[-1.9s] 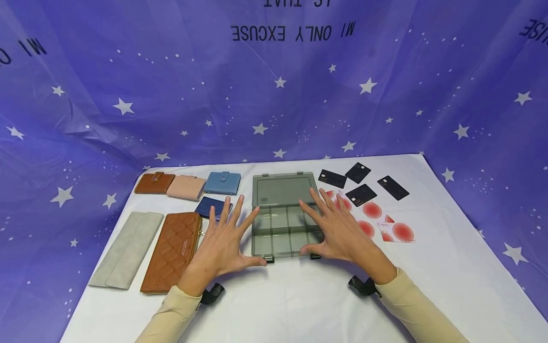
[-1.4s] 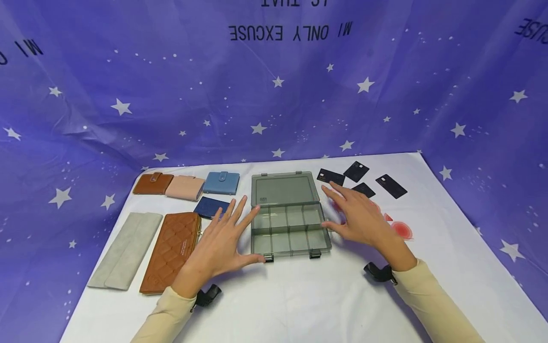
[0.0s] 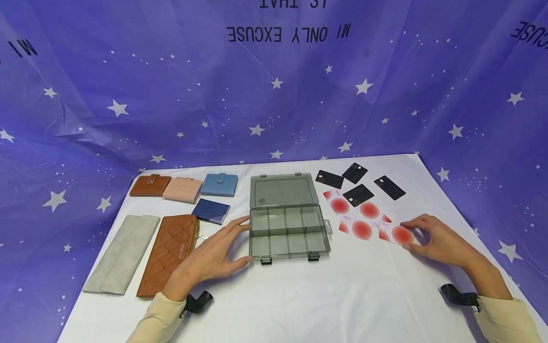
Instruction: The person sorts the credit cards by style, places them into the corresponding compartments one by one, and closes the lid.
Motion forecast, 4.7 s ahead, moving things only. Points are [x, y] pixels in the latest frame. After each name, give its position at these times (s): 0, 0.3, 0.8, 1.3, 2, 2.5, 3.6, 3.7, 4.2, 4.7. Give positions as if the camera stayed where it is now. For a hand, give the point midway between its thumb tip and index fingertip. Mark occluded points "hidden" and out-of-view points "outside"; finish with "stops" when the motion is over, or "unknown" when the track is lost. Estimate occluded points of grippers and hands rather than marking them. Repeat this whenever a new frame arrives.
red and white card: [396, 234] [392, 229] [360, 210] [299, 212] [273, 219] [265, 221] stops
right hand: [404, 239] [398, 235] [356, 212] [308, 213] [281, 219] [272, 224] [337, 199] [347, 202] [376, 216] [383, 223]

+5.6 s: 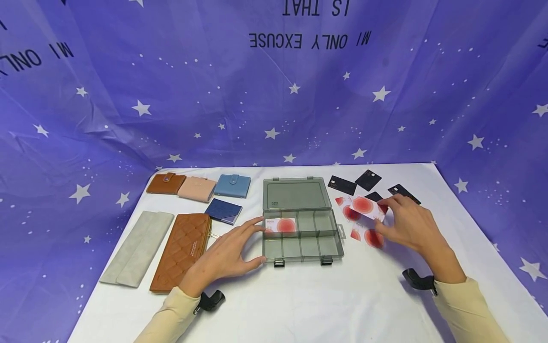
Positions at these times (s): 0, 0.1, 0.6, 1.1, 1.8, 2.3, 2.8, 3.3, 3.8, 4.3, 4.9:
red and white card: [368, 208] [359, 207] [311, 214] [291, 221] [279, 224] stops
red and white card: [367, 235] [367, 235] [367, 235] [367, 235] [367, 235] [367, 235] [367, 235] [367, 236] [366, 238] [365, 241] [361, 225]
right hand: [378, 216] [369, 214] [321, 216] [299, 223] [287, 228] [314, 217] [368, 229] [380, 243] [379, 244] [377, 248] [372, 233]

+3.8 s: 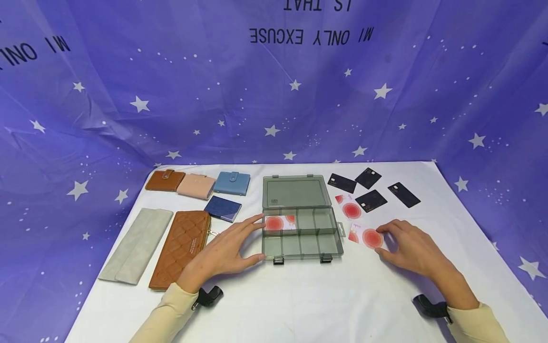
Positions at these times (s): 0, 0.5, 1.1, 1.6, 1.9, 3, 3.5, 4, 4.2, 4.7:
red and white card: [366, 236] [365, 239] [361, 224] [313, 222] [296, 218] [279, 223] stops
right hand: [379, 242] [377, 246] [372, 231] [325, 224] [307, 220] [289, 221] [334, 200] [351, 207] [350, 209] [355, 213]

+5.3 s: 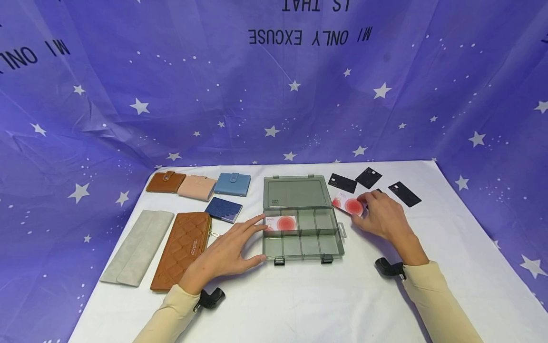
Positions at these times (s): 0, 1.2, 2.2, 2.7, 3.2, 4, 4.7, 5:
red and white card: [348, 204] [297, 217] [280, 222] stops
black chip card: [376, 192] [376, 192] [376, 192] [374, 197] [373, 199] [377, 209] [372, 199] [345, 200]
right hand: [358, 208] [305, 219] [293, 219] [348, 196] [376, 198] [383, 211] [378, 204] [352, 204]

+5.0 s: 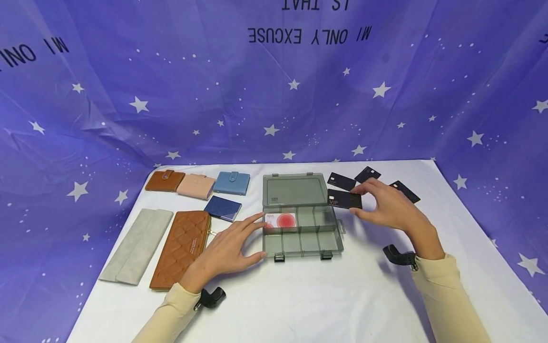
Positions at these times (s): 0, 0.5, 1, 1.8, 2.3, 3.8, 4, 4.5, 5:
black chip card: [344, 199] [298, 235] [282, 242] [278, 243] [278, 243] [278, 243] [278, 243] [278, 243] hidden
black chip card: [342, 181] [342, 181] [342, 181] [342, 181] [341, 181] [327, 201] [315, 213] [291, 240] [280, 241]
right hand: [351, 203] [303, 236] [286, 246] [320, 199] [348, 184] [335, 205] [322, 217] [297, 242] [287, 247]

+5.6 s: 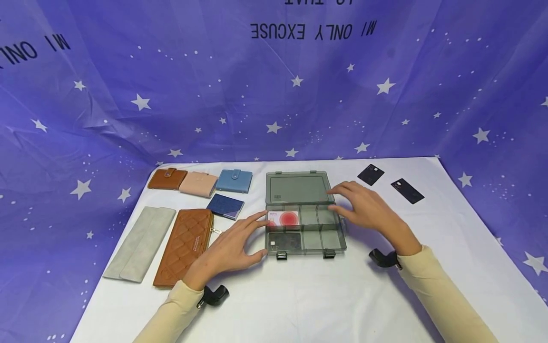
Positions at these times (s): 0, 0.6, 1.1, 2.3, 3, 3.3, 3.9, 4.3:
black chip card: [371, 174] [369, 174] [369, 175] [322, 213] [294, 238] [286, 240] stops
right hand: [329, 201] [370, 174] [375, 176] [329, 215] [301, 241] [295, 243] [302, 235] [367, 192]

